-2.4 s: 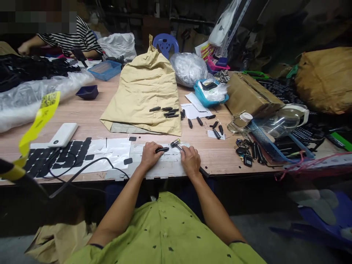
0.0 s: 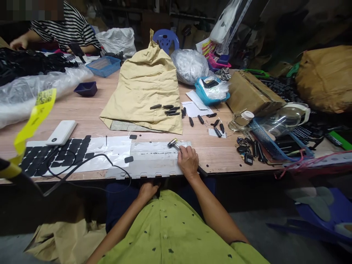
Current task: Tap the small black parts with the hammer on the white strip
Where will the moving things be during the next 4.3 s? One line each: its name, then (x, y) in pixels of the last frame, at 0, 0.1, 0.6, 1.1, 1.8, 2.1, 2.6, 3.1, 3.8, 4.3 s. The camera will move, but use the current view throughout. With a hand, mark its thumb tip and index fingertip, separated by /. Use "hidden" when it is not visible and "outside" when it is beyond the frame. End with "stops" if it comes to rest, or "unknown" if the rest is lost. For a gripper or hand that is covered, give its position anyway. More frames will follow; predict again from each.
small black oblong part: (156, 106) (156, 106) (156, 107) (158, 118) (163, 149) (164, 149) (164, 148) (158, 144) (158, 190) hidden
right hand: (180, 151)/(178, 148) (180, 152)/(178, 148) (180, 153)/(178, 150) (180, 153)/(178, 150) (180, 153)/(175, 150) (177, 155)/(173, 153) (179, 152)/(175, 149) stops

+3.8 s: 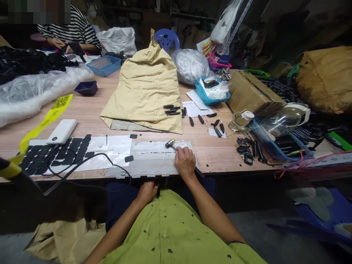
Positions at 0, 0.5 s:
left hand: (157, 185)/(161, 181) (169, 121)/(170, 119)

